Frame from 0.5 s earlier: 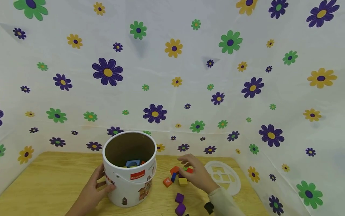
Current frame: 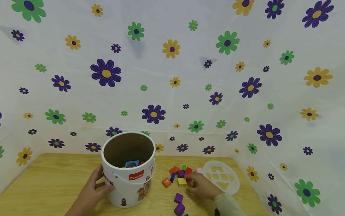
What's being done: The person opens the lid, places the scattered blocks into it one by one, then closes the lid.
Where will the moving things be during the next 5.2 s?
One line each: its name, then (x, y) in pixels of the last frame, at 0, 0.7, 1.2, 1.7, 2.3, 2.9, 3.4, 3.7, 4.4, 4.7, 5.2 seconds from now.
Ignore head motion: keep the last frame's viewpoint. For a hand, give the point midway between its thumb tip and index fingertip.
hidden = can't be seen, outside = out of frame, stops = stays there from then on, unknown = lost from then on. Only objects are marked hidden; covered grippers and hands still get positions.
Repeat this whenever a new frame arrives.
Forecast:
yellow block: (182, 182) (181, 184) (181, 186) (181, 166) (163, 146) (141, 149) hidden hidden hidden hidden hidden
right hand: (185, 182) (182, 183) (182, 185) (183, 165) (167, 146) (146, 147) (143, 150) (157, 149) (178, 194) stops

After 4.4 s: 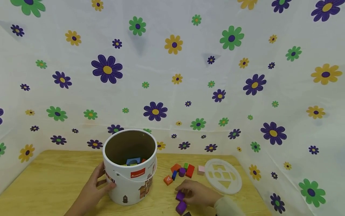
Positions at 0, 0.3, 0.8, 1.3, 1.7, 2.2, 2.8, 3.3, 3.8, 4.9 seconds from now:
purple cube: (180, 196) (179, 196) (179, 196) (178, 195) (178, 194) (171, 161) (152, 145) hidden hidden hidden
red rectangular block: (190, 170) (190, 170) (190, 170) (190, 170) (190, 170) (190, 170) (190, 170) (190, 170) (190, 170) (189, 177)
right hand: (179, 192) (179, 193) (178, 193) (178, 192) (178, 191) (171, 160) (154, 144) (159, 150) (183, 163) (190, 180)

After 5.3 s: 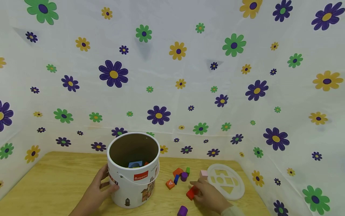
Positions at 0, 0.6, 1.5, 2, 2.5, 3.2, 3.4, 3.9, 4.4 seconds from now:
red rectangular block: (192, 192) (192, 194) (192, 195) (191, 181) (174, 154) (151, 156) (149, 159) hidden hidden
right hand: (192, 189) (194, 194) (196, 194) (193, 181) (178, 154) (154, 151) (151, 152) (173, 156) (206, 174)

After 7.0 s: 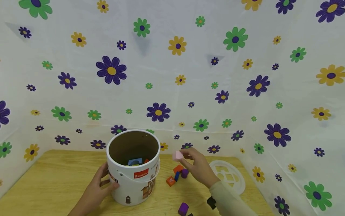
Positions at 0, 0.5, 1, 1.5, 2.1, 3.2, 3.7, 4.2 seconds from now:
pink cube: (178, 156) (164, 146) (148, 151) hidden hidden hidden hidden hidden
purple cylinder: (185, 173) (185, 173) (185, 173) (185, 173) (185, 173) (187, 176) (187, 169) (181, 160)
right hand: (179, 155) (166, 145) (152, 149) (159, 150) (188, 165) (187, 174) (187, 167) (182, 159)

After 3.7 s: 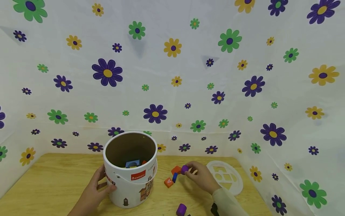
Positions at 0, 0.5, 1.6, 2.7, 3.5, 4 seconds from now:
purple cylinder: (184, 170) (178, 161) (150, 150) hidden hidden hidden
right hand: (185, 168) (179, 160) (153, 147) (176, 175) (182, 205) (182, 204)

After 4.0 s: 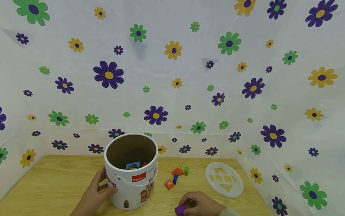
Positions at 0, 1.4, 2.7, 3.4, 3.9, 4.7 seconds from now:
purple cylinder: (181, 209) (168, 151) hidden hidden hidden hidden
right hand: (182, 205) (171, 150) (155, 149) (186, 204) (189, 214) (186, 203)

